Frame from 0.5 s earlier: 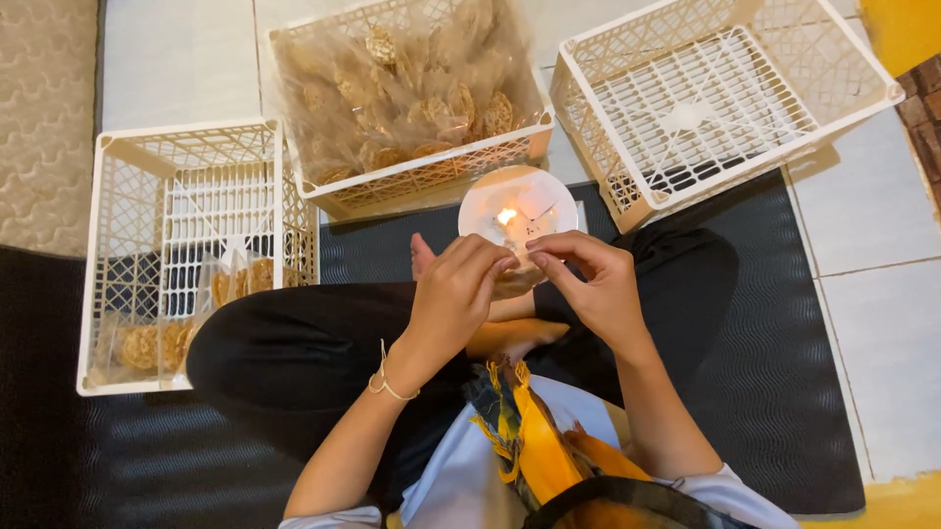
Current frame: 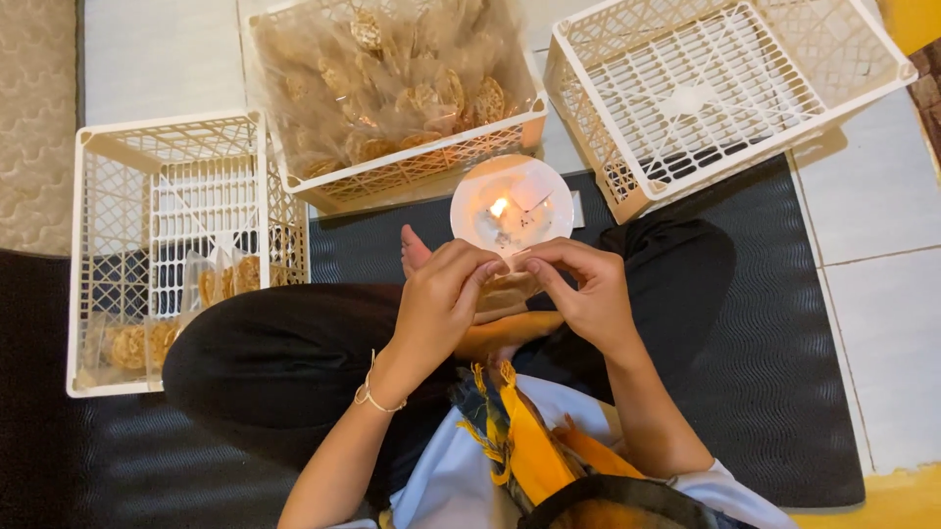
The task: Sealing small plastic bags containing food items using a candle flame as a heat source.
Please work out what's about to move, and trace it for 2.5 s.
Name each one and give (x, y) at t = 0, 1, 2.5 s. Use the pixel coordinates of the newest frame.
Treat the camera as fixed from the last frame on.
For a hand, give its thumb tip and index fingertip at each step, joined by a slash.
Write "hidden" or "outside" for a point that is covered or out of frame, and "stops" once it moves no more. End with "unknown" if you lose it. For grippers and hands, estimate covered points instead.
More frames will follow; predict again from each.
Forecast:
small clear plastic bag with a round cracker: (509, 287) (527, 266) (523, 267)
left hand: (493, 261)/(502, 271) (503, 251)/(510, 248) (478, 233)/(487, 234)
right hand: (530, 263)/(519, 262) (560, 233)/(551, 237) (568, 226)/(561, 229)

